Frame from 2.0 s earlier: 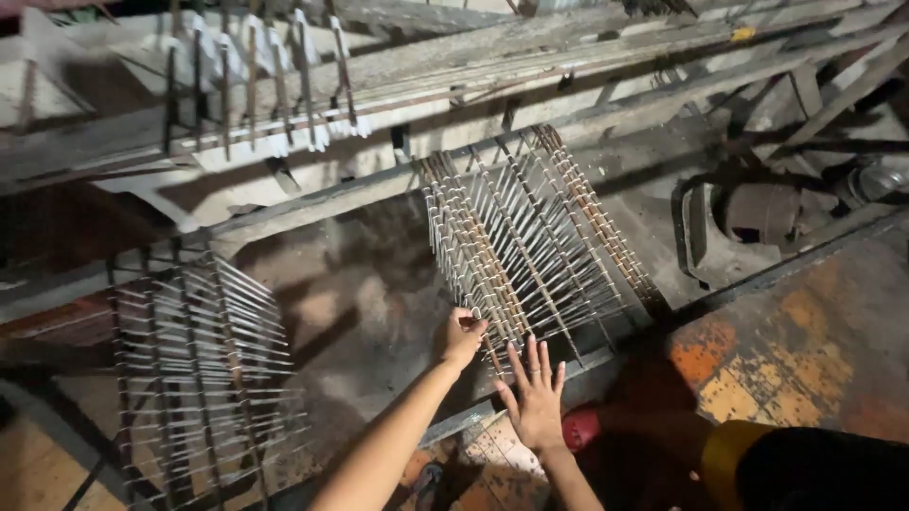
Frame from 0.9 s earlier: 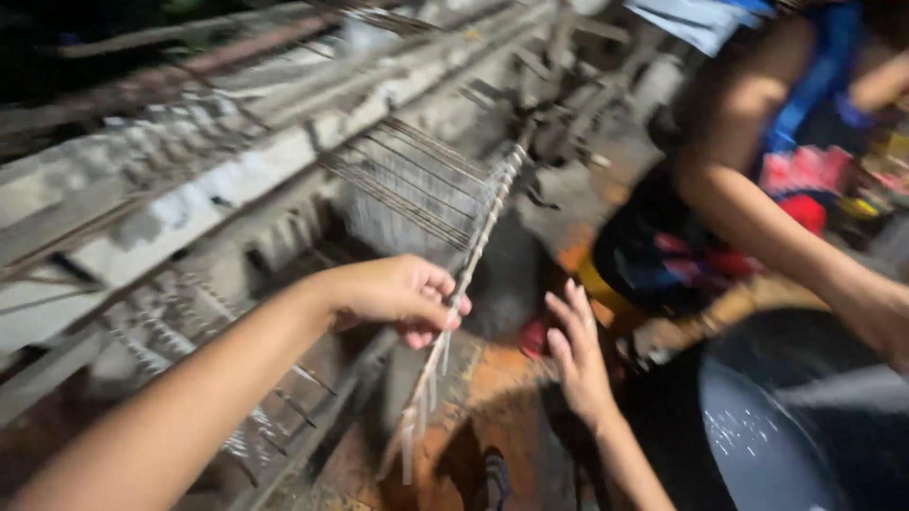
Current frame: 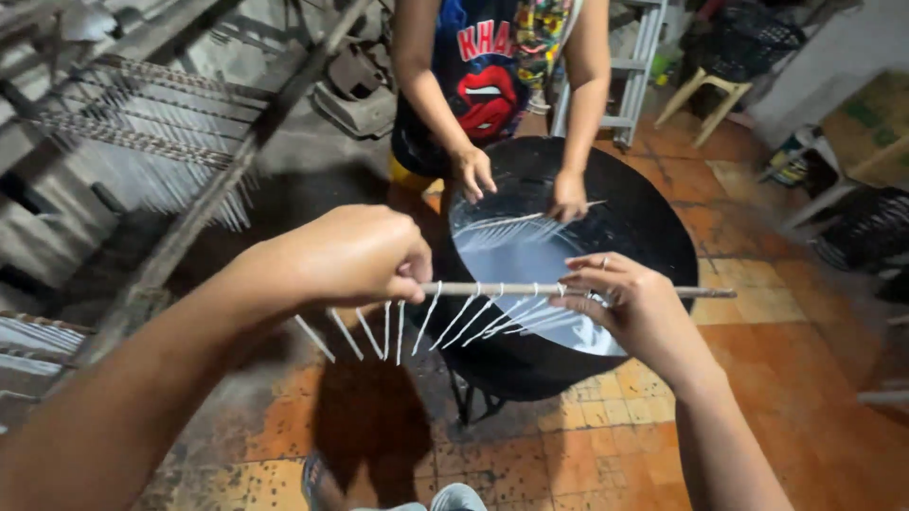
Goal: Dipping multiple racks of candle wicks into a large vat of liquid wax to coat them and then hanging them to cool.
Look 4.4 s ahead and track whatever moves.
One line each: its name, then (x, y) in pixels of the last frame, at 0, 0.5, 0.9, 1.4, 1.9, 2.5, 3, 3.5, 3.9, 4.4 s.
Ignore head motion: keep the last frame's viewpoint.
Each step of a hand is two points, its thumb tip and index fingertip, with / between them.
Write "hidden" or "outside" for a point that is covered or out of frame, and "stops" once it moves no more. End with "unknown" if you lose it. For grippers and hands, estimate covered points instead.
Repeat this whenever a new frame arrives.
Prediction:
wooden rod with hanging candle wicks: (469, 290) (602, 287) (602, 223) (658, 172) (690, 178) (608, 203) (534, 265) (525, 294) stops
left hand: (423, 299)/(417, 287) (581, 292)/(577, 283) (571, 215)/(561, 216) (639, 166)/(630, 165) (710, 184)/(698, 176) (600, 208)/(599, 203) (527, 266)/(526, 266) (521, 298)/(518, 297) stops
right hand: (560, 310)/(560, 294) (688, 318)/(687, 302) (693, 266)/(690, 256) (734, 200)/(729, 190) (749, 182)/(745, 176) (680, 196)/(686, 168) (593, 294)/(591, 280) (574, 303)/(573, 293) (555, 297)/(552, 293) (551, 302)/(548, 295)

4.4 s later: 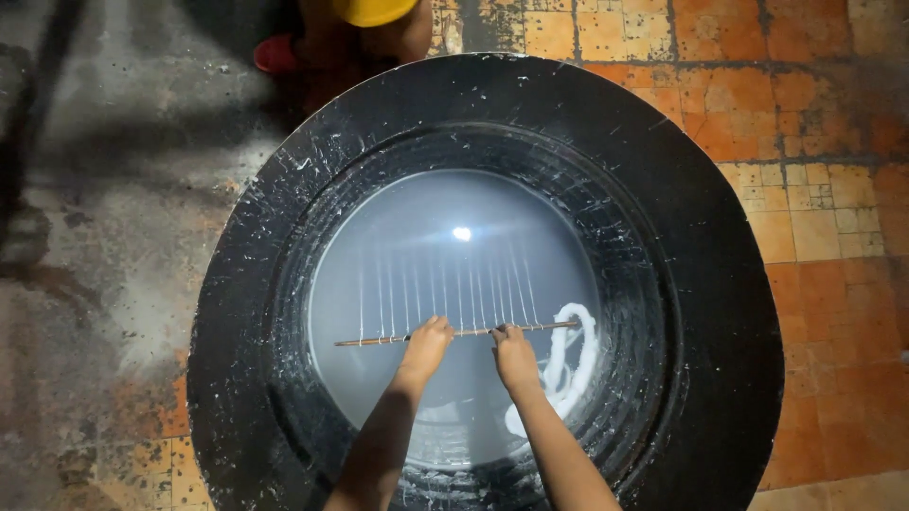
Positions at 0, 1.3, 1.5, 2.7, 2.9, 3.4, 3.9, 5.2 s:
wooden rod with hanging candle wicks: (460, 332) outside outside hidden outside (518, 370) (461, 310) (474, 362)
left hand: (452, 339)/(448, 338) outside outside unknown
right hand: (495, 350)/(494, 334) outside unknown

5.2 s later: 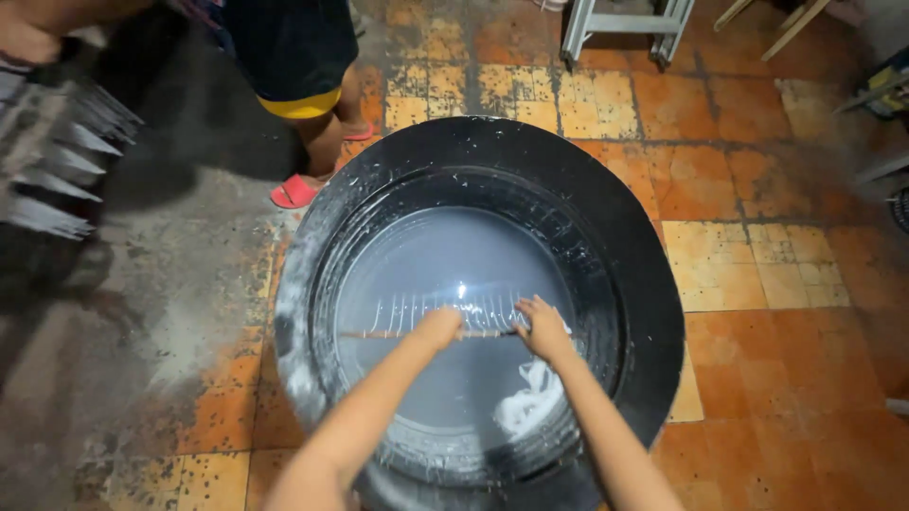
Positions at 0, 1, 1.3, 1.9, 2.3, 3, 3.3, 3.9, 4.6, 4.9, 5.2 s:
wooden rod with hanging candle wicks: (466, 334) (510, 377) (522, 401) (544, 414) (562, 389) (482, 268) (456, 313) (457, 343) (497, 333) (532, 369) (538, 369)
left hand: (457, 336)/(453, 335) (381, 389)/(383, 348) (275, 426)/(276, 394) (347, 434)/(354, 406) (541, 392)/(542, 370) (471, 267)/(470, 267) (449, 313)/(448, 312) (447, 341)/(445, 341) (476, 345)/(471, 337) (507, 376)/(494, 363) (524, 377)/(508, 362)
right hand: (515, 328)/(515, 306) (649, 391)/(628, 370) (665, 416)/(647, 394) (667, 419)/(645, 396) (643, 417)/(627, 396) (519, 297)/(523, 258) (504, 352)/(503, 333) (508, 360)/(506, 357) (685, 368)/(672, 345) (679, 414)/(675, 379) (696, 405)/(685, 384)

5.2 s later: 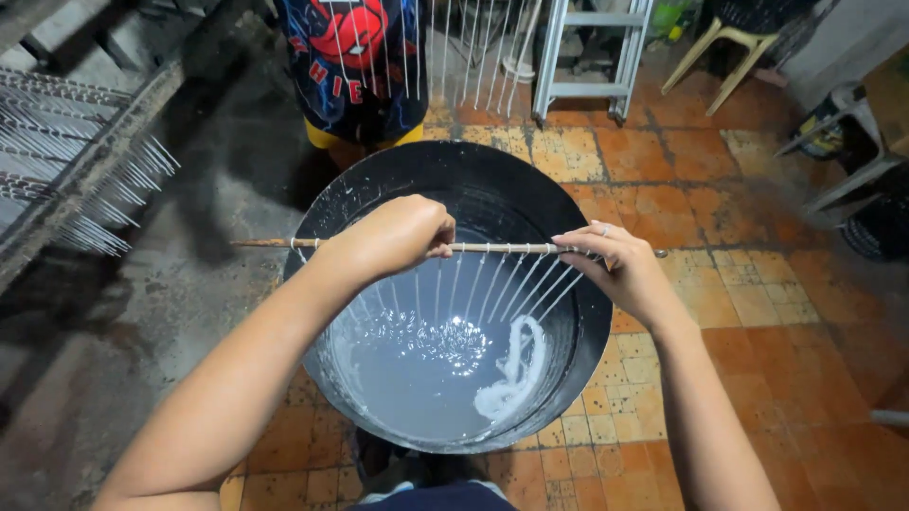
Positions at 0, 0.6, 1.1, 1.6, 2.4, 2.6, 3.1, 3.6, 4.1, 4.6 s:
wooden rod with hanging candle wicks: (460, 247) (454, 251) (444, 256) (434, 334) (443, 285) (444, 274) (442, 269) (442, 253) (433, 313) (436, 330)
left hand: (452, 255)/(444, 252) (449, 257)/(445, 252) (437, 253)/(436, 255) (427, 333)/(426, 335) (436, 289)/(431, 285) (439, 279)/(432, 273) (442, 271)/(439, 259) (405, 321)/(407, 321) (401, 335)/(403, 335) (395, 333)/(397, 333)
right hand: (562, 261)/(550, 244) (521, 264)/(516, 237) (491, 279)/(493, 254) (452, 349)/(452, 325) (473, 293)/(473, 285) (483, 285)/(478, 277) (481, 275)/(475, 269) (468, 256)/(468, 253) (453, 316)/(453, 316) (457, 332)/(459, 332)

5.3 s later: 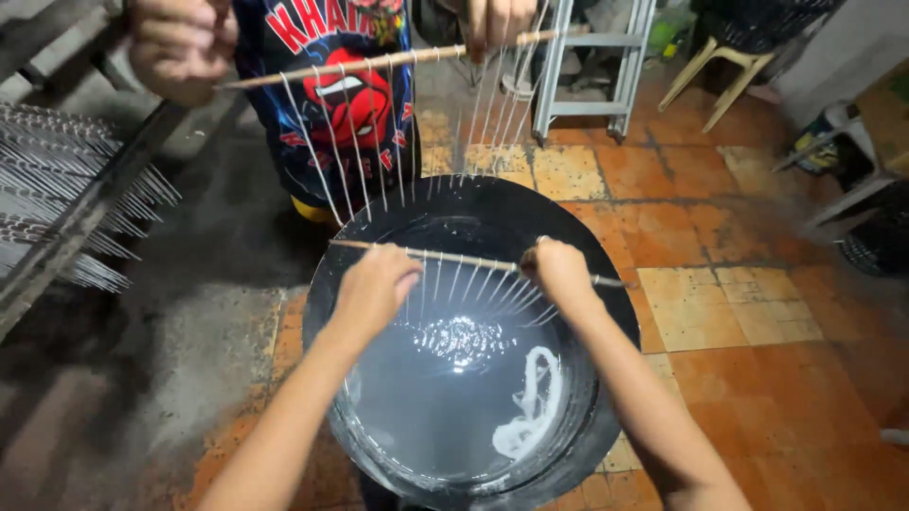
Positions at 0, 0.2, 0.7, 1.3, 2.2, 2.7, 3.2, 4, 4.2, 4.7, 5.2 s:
wooden rod with hanging candle wicks: (476, 261) (485, 246) (500, 283) (498, 320) (501, 322) (538, 342) (541, 347) (480, 289) (464, 283) (452, 362) (457, 331)
left hand: (415, 278)/(418, 271) (415, 248)/(412, 237) (433, 289)/(427, 276) (425, 325)/(420, 306) (400, 341)/(401, 300) (520, 350)/(513, 344) (531, 361)/(516, 348) (467, 293)/(462, 292) (452, 284)/(451, 284) (434, 359)/(436, 363) (434, 329)/(435, 333)
right hand: (529, 273)/(528, 267) (548, 258)/(547, 252) (583, 296)/(580, 281) (582, 327)/(579, 310) (598, 337)/(594, 314) (607, 357)/(598, 337) (682, 365)/(669, 344) (524, 290)/(525, 289) (505, 284)/(507, 280) (485, 357)/(482, 361) (492, 331)/(486, 328)

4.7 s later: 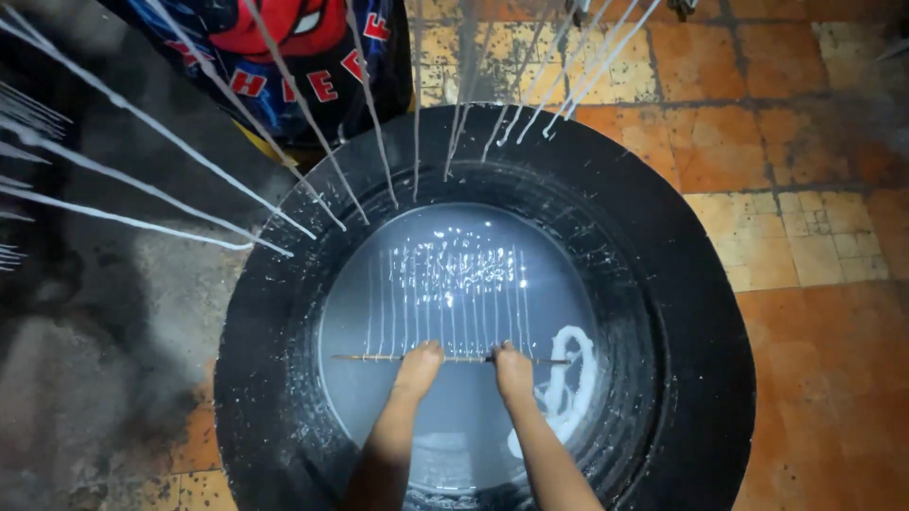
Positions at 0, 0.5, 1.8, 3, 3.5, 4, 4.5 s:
wooden rod with hanging candle wicks: (457, 359) (463, 336) hidden outside outside (477, 339) (457, 357)
left hand: (434, 354)/(436, 360) (433, 330)/(433, 334) outside outside outside (452, 335)/(454, 342) (435, 352)/(438, 356)
right hand: (501, 355)/(496, 358) (513, 342)/(505, 337) unknown

